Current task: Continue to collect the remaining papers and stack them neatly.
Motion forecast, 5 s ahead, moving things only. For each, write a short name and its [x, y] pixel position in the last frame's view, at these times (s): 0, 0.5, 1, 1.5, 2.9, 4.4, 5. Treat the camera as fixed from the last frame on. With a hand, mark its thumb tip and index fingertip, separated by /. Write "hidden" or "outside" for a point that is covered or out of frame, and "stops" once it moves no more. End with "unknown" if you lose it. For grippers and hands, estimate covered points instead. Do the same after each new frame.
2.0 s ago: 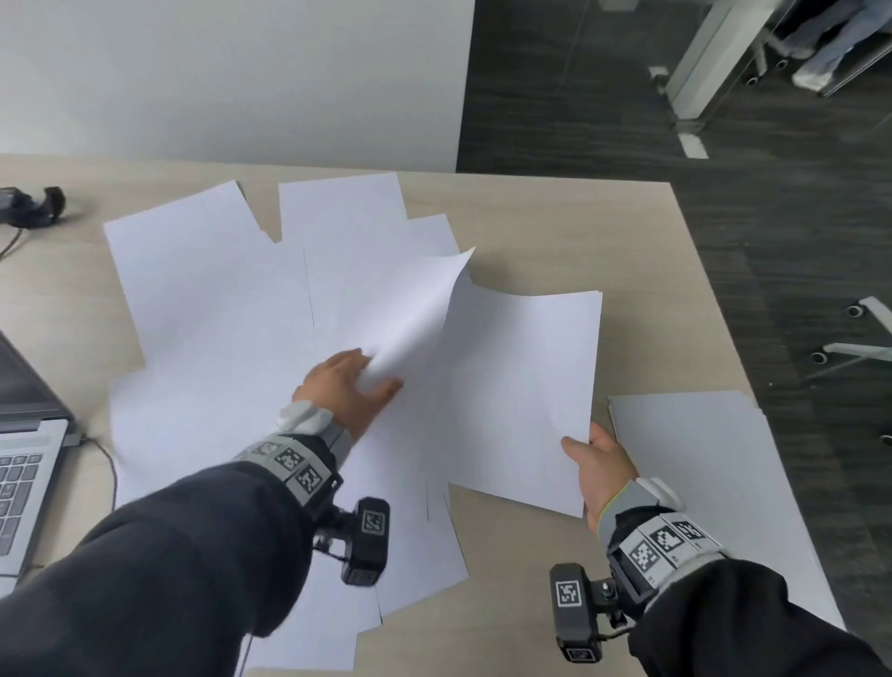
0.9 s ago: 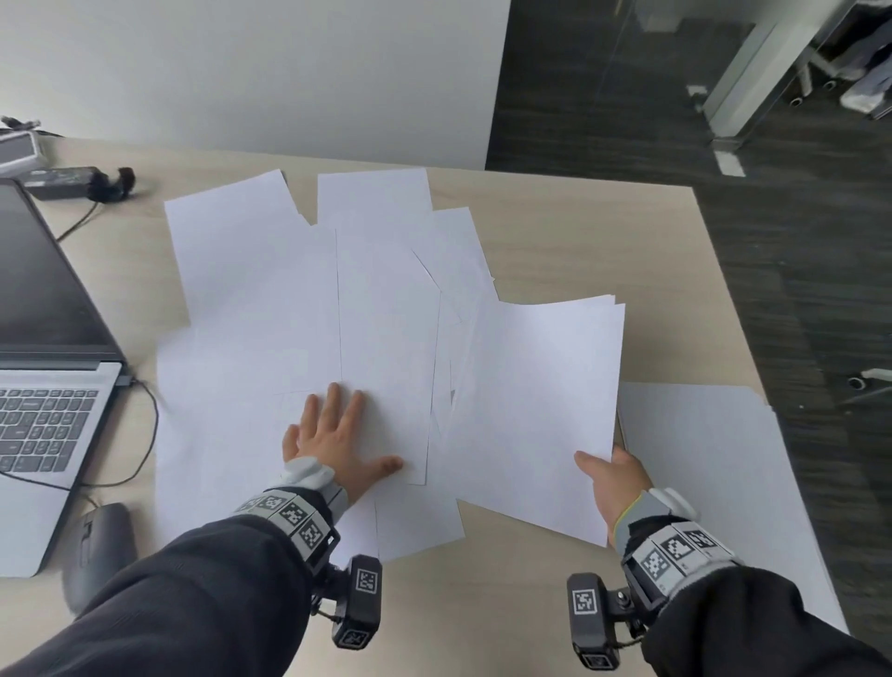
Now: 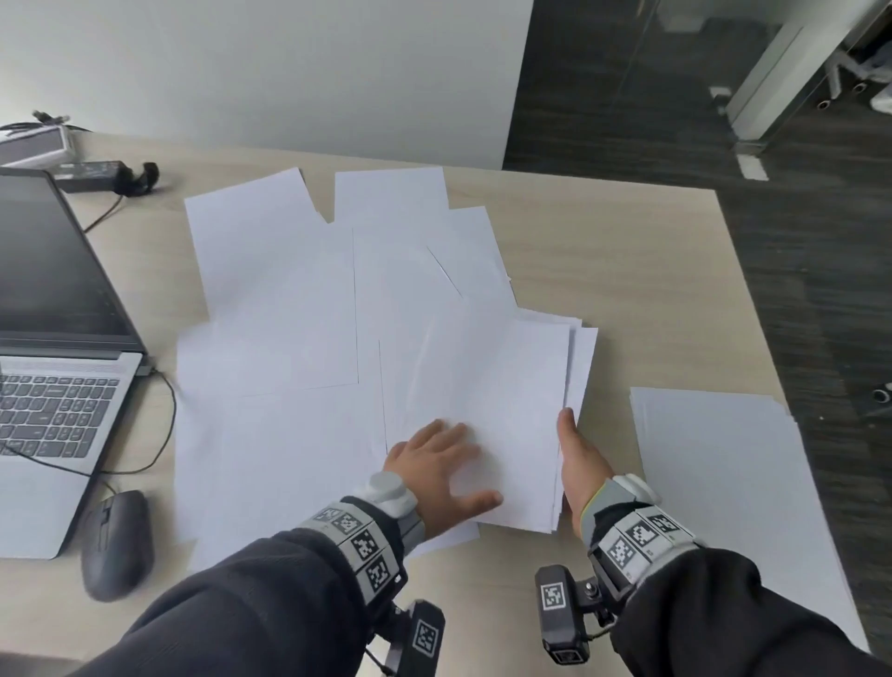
stack of white paper sheets: [499, 416] [500, 408] [499, 406] [508, 420] [496, 440] [571, 398] [526, 364]
left hand: [497, 491]/[480, 438] [382, 471]/[356, 424] [400, 547]/[351, 441] [391, 536]/[342, 442] [343, 500]/[312, 461] [410, 462]/[393, 452] [351, 395]/[283, 342]
right hand: [558, 409]/[547, 419] [538, 442]/[534, 440] [542, 444]/[538, 441] [555, 456]/[549, 453] [549, 475]/[544, 471] [618, 447]/[612, 437] [566, 412]/[561, 400]

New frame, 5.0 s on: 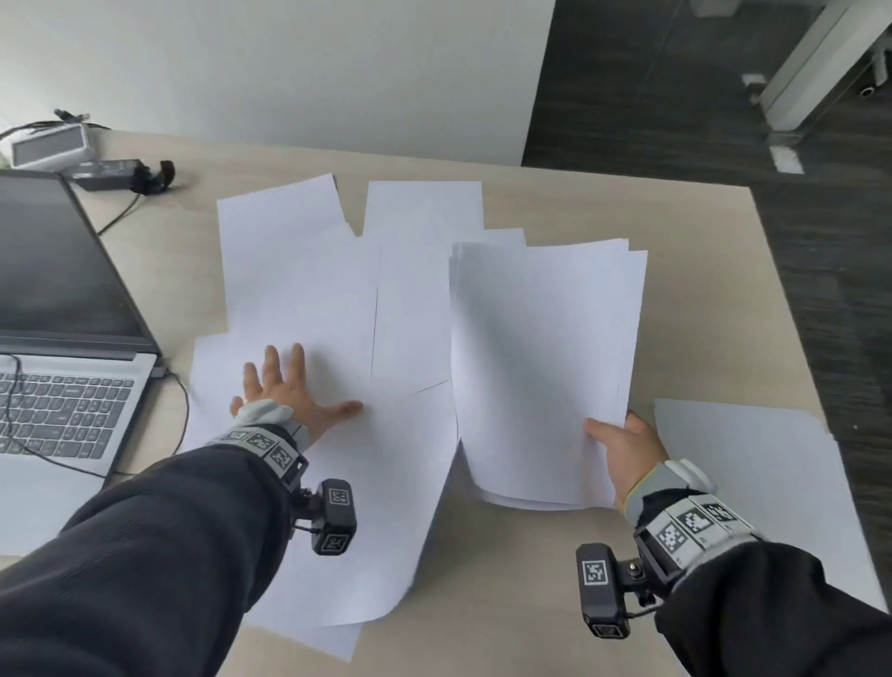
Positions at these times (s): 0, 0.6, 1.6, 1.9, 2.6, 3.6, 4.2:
stack of white paper sheets: [544, 373] [491, 361] [536, 362] [581, 363] [591, 379] [557, 432] [582, 450]
left hand: [363, 401]/[296, 345] [321, 367]/[294, 351] [439, 376]/[426, 317] [444, 391]/[419, 345] [421, 372]/[389, 341] [575, 506]/[547, 446] [435, 529]/[387, 462]
right hand: [585, 425]/[581, 413] [528, 398]/[522, 384] [562, 400]/[557, 391] [615, 406]/[611, 397] [628, 423]/[624, 412] [602, 456]/[593, 457] [626, 497]/[622, 488]

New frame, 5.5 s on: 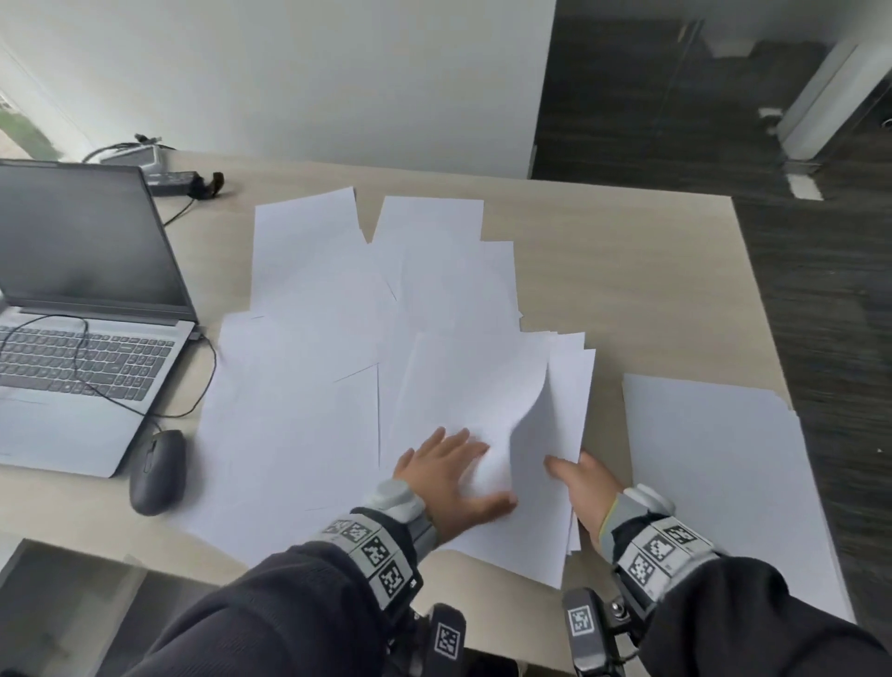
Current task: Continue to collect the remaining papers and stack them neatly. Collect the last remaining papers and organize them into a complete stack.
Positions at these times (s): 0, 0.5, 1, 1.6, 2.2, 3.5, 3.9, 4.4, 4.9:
stack of white paper sheets: [505, 447] [517, 449] [534, 395] [557, 392] [561, 397] [747, 475] stops
stack of white paper sheets: hidden hidden hidden hidden hidden hidden [460, 307] [447, 304] [441, 305]
left hand: [512, 499]/[484, 436] [479, 458]/[461, 411] [484, 379]/[476, 367] [495, 392]/[495, 362] [510, 421]/[507, 397] [549, 422]/[537, 436] [385, 374]/[385, 373] [344, 357]/[313, 322] [397, 374]/[391, 316]
right hand: [539, 452]/[536, 449] [559, 482]/[554, 463] [596, 465]/[592, 441] [605, 435]/[611, 444] [590, 440]/[594, 442] [749, 460]/[745, 446] [549, 385]/[548, 380] [488, 352]/[499, 338] [486, 361]/[486, 350]

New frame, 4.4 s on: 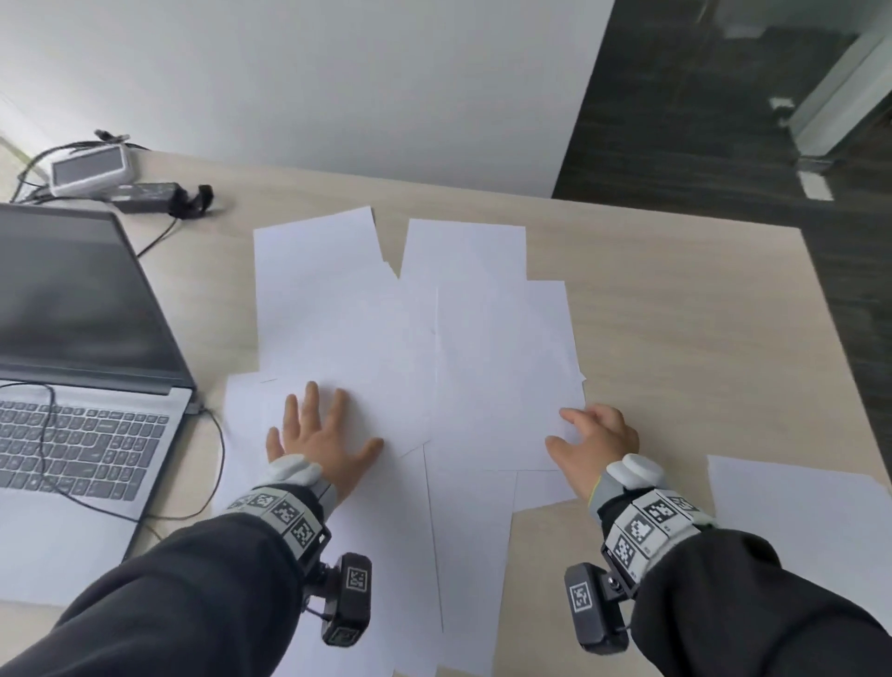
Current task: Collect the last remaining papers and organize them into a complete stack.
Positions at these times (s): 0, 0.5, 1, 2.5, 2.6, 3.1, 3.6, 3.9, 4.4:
stack of white paper sheets: [505, 374] [500, 377] [511, 402] [526, 421] [535, 422] [583, 422] [645, 407] [695, 396] [702, 365]
left hand: [381, 435]/[339, 387] [447, 459]/[436, 385] [471, 423]/[455, 368] [489, 471]/[480, 401] [488, 475]/[485, 404] [437, 448]/[414, 389] [496, 413]/[471, 376] [553, 407]/[525, 369] [601, 371]/[591, 361]
right hand: [556, 434]/[562, 409] [554, 445]/[548, 426] [581, 426]/[592, 410] [563, 483]/[561, 504] [573, 470]/[567, 481] [630, 470]/[626, 460] [695, 474]/[692, 456] [725, 478]/[720, 458] [719, 482]/[721, 465]

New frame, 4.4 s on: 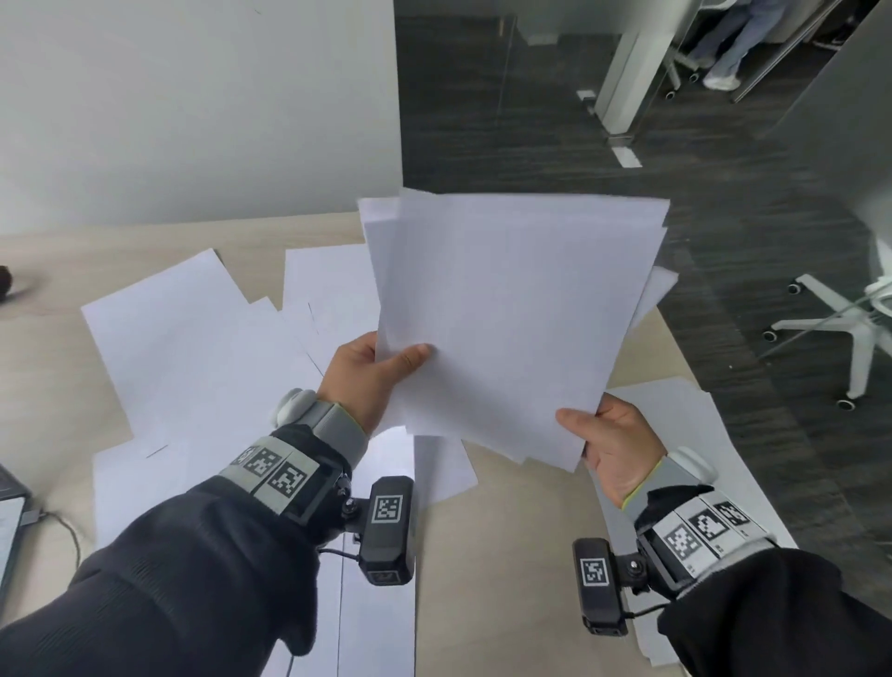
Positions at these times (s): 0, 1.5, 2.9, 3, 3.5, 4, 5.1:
stack of white paper sheets: [505, 324] [529, 474] [502, 510] [502, 510] [512, 484] [480, 480] [479, 498]
left hand: [431, 351]/[423, 345] [408, 646]/[327, 537] [448, 559]/[404, 500] [464, 570]/[423, 503] [405, 544]/[352, 494] [376, 628]/[287, 537] [497, 521]/[451, 483]
right hand: [553, 416]/[547, 401] [571, 497]/[567, 492] [544, 497]/[539, 508] [540, 491]/[539, 506] [553, 497]/[552, 496] [526, 483]/[520, 479] [532, 449]/[523, 459]

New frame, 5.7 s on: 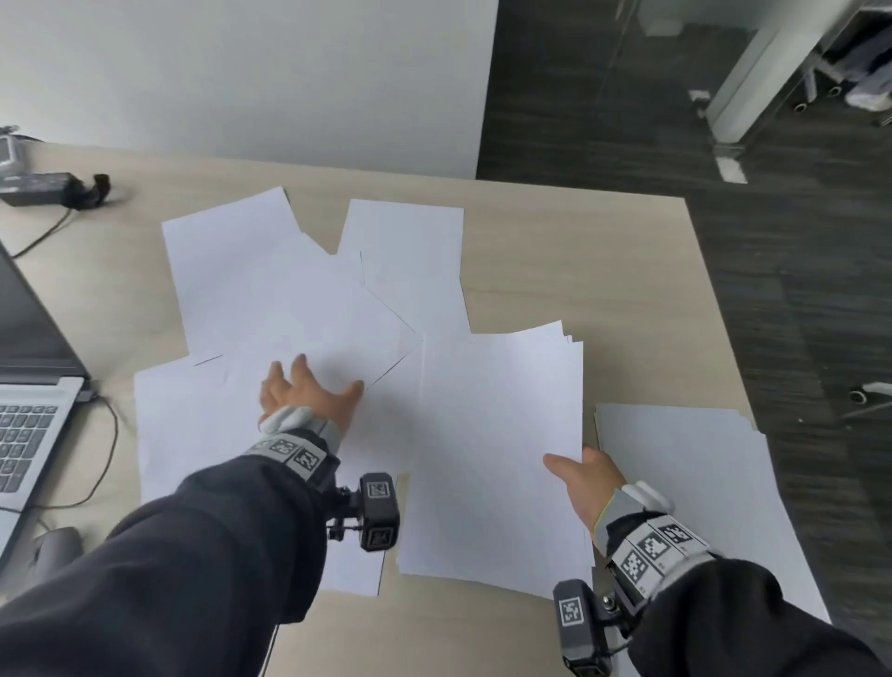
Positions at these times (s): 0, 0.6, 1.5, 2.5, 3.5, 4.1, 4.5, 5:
stack of white paper sheets: [495, 458] [495, 454] [507, 454] [547, 453] [559, 494] [559, 459] [569, 497] [697, 560]
left hand: [360, 382]/[299, 356] [361, 377]/[307, 356] [486, 509]/[466, 444] [427, 429]/[396, 393] [494, 495]/[472, 439] [458, 465]/[466, 434] [470, 439]/[484, 445] [619, 533]/[624, 529]
right hand: [544, 456]/[541, 456] [545, 452]/[542, 445] [556, 441]/[552, 450] [604, 472]/[592, 452] [615, 528]/[604, 510] [616, 516]/[643, 566] [649, 506]/[656, 499] [782, 582]/[779, 548]

